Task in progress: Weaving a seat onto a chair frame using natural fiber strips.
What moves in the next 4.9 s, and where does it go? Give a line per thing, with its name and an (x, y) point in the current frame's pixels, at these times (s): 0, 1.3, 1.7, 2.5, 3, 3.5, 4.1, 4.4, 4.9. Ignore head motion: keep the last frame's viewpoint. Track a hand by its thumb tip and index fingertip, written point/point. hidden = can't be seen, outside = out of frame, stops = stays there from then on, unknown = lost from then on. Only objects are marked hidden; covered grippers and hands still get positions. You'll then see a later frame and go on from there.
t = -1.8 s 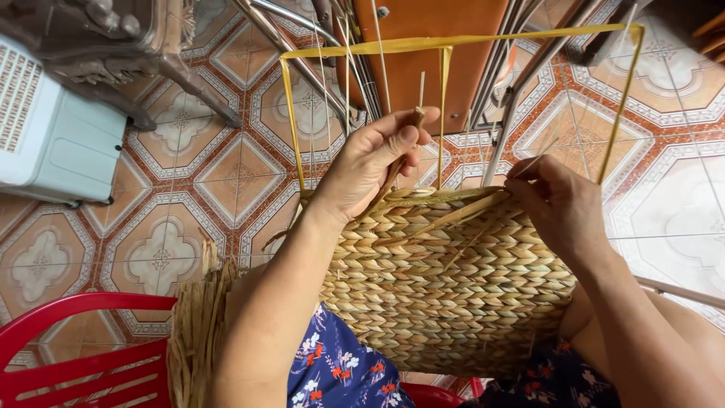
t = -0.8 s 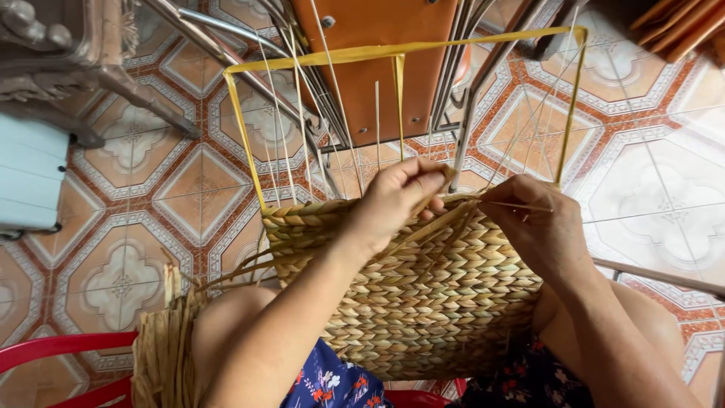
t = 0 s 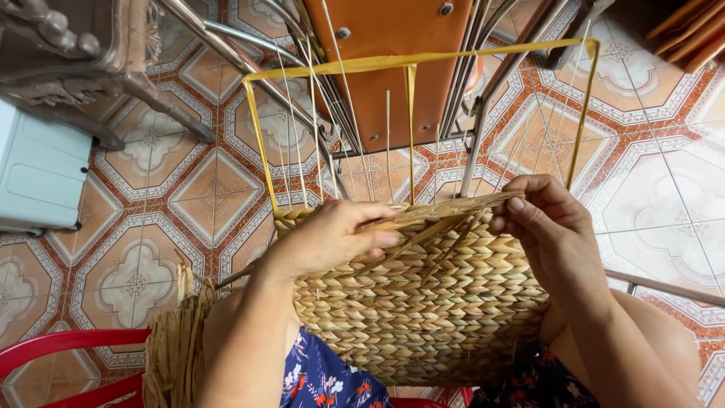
dried fiber strip: (391, 221) (402, 239) (411, 239) (412, 235) (416, 234) (390, 219) (360, 228) (354, 230) (351, 243)
left hand: (392, 236)/(400, 221) (420, 248)/(424, 237) (420, 250)/(426, 241) (421, 249)/(433, 230) (415, 250)/(432, 222) (380, 229)/(390, 216) (435, 230)/(436, 201) (432, 230)/(435, 208) (456, 218)/(454, 210)
right hand: (518, 199)/(511, 192) (448, 239)/(453, 222) (516, 194)/(513, 195) (477, 222)/(474, 213) (576, 182)/(564, 180) (672, 184)/(684, 155) (483, 204)/(468, 216) (468, 214)/(461, 205) (481, 200)/(484, 185)

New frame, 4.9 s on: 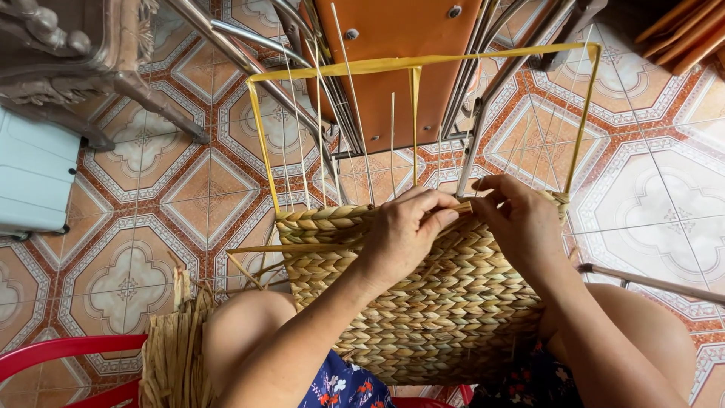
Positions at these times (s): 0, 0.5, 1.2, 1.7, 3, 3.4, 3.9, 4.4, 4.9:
dried fiber strip: (351, 245) (365, 245) (357, 250) (336, 251) (351, 249) (315, 203) (346, 112) (321, 237) (298, 256)
left hand: (456, 217)/(453, 209) (476, 216)/(472, 206) (471, 248)/(456, 215) (442, 216)/(442, 206) (430, 235)/(442, 206) (430, 215)/(420, 198) (457, 214)/(457, 204) (436, 250)/(425, 208) (423, 214)/(413, 201)
right hand: (479, 199)/(481, 185) (497, 230)/(495, 219) (473, 197)/(478, 196) (463, 222)/(461, 202) (476, 196)/(474, 188) (444, 215)/(445, 203) (465, 203)/(459, 200) (463, 195)/(458, 190) (432, 212)/(433, 198)

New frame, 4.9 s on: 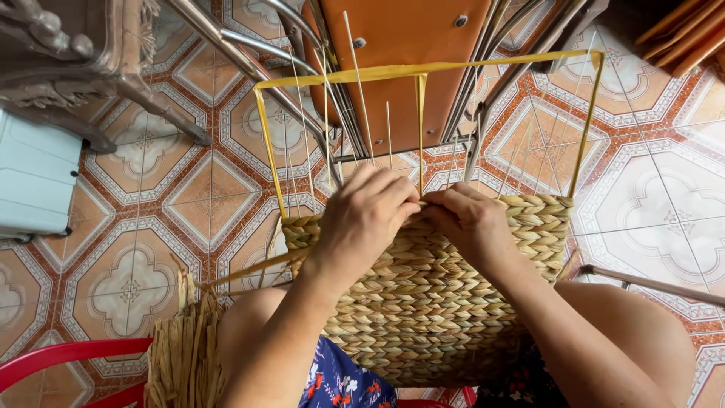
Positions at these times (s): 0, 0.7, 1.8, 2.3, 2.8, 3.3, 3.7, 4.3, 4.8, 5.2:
woven fiber panel on yellow wire frame: (424, 263) (423, 266) (424, 261) (434, 264) (418, 249) (400, 263) (409, 259) (420, 262) (435, 256) (436, 256)
dried fiber strip: (294, 256) (313, 269) (349, 248) (312, 271) (355, 237) (347, 269) (360, 269) (386, 285) (398, 276) (400, 272)
dried fiber strip: hidden hidden hidden hidden hidden (196, 377) (166, 335) (298, 264) (322, 247) (317, 250)
left hand: (418, 213)/(409, 201) (401, 184)/(410, 143) (339, 213)/(344, 209) (384, 235)/(393, 205) (183, 328)/(185, 305) (194, 325)/(198, 326) (150, 281)/(155, 280) (393, 218)/(388, 215) (416, 186)/(411, 188) (422, 196)/(420, 194)
right hand: (428, 211)/(428, 197) (421, 195)/(424, 192) (438, 188)/(433, 163) (477, 196)/(469, 170) (493, 235)/(492, 213) (409, 275)/(393, 256) (419, 278)/(409, 260) (455, 210)/(451, 201) (443, 194)/(443, 183) (446, 195)/(445, 183)

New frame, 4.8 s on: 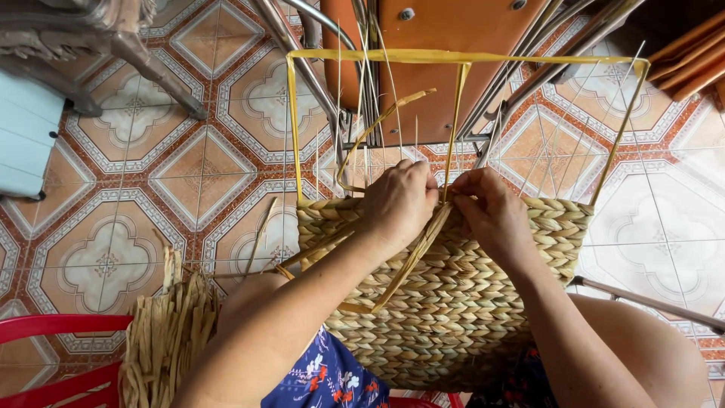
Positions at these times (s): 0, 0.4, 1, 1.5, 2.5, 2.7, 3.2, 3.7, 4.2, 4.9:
dried fiber strip: (402, 278) (403, 273) (357, 236) (397, 230) hidden hidden hidden hidden hidden hidden
dried fiber strip: (328, 240) (323, 243) (365, 195) (399, 136) (347, 164) (250, 206) (310, 160) (239, 218) (297, 188) (325, 159)
left hand: (431, 188)/(426, 190) (439, 200)/(435, 196) (368, 203)/(366, 187) (430, 174)/(433, 181) (394, 203)/(397, 187) (388, 204)/(383, 199) (402, 202)/(397, 201) (339, 163)/(385, 139) (364, 195)/(370, 195) (382, 200)/(361, 185)
right hand: (459, 199)/(460, 188) (461, 201)/(461, 189) (431, 210)/(427, 196) (452, 194)/(448, 186) (463, 185)/(459, 178) (413, 210)/(411, 193) (423, 191)/(430, 190) (414, 187)/(410, 188) (410, 187)/(414, 182) (390, 188)/(392, 181)

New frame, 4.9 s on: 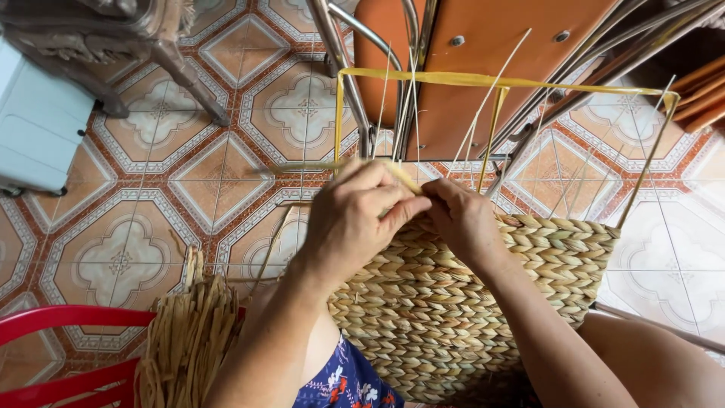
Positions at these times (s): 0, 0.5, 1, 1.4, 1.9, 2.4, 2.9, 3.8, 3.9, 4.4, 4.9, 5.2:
dried fiber strip: (368, 167) (404, 120) (314, 202) (293, 199) (334, 119) (305, 205) (311, 219) (430, 117) (396, 150) (351, 202) (313, 196) (275, 165)
left hand: (426, 210)/(406, 195) (440, 199)/(445, 197) (417, 233)/(398, 203) (390, 209)/(390, 204) (404, 193)/(399, 199) (403, 209)/(403, 191) (378, 209)/(388, 189) (404, 205)/(398, 209) (402, 206)/(401, 207) (338, 186)/(335, 193) (367, 208)/(357, 212) (384, 197)/(361, 194)
right hand: (425, 200)/(428, 193) (435, 194)/(434, 187) (432, 192)/(435, 188) (435, 209)/(425, 189) (422, 198)/(428, 194) (415, 202)/(408, 202) (436, 177)/(435, 177) (416, 189)/(415, 188) (410, 189)/(409, 186) (404, 192)/(404, 191) (386, 210)/(381, 190) (392, 193)/(390, 187)

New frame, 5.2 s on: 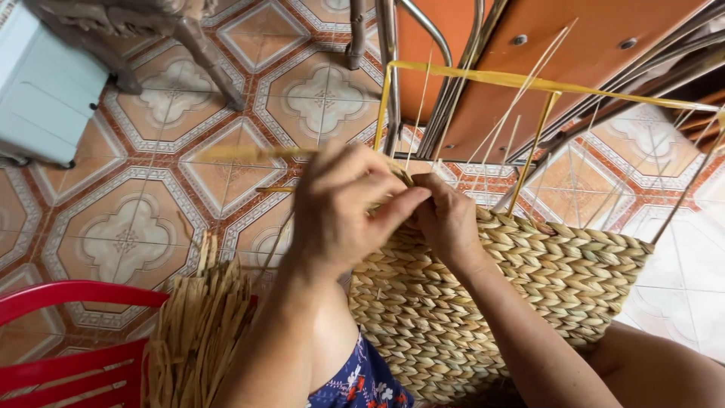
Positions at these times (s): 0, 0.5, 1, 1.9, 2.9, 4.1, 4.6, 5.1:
woven fiber panel on yellow wire frame: (492, 270) (494, 275) (494, 274) (490, 280) (492, 289) (476, 276) (501, 282) (490, 280)
dried fiber strip: (306, 153) (391, 115) (360, 107) (302, 196) (309, 203) hidden hidden hidden
left hand: (427, 194)/(400, 188) (413, 174)/(408, 181) (424, 186)/(423, 164) (374, 202)/(376, 188) (397, 188)/(395, 179) (368, 178)/(360, 187) (360, 185)/(361, 203) (354, 198)/(352, 210)
right hand: (417, 191)/(415, 184) (424, 192)/(429, 192) (419, 189)/(412, 192) (396, 210)/(396, 187) (409, 189)/(409, 185) (631, 285)/(649, 274) (653, 294)/(629, 288) (631, 280)/(610, 274)

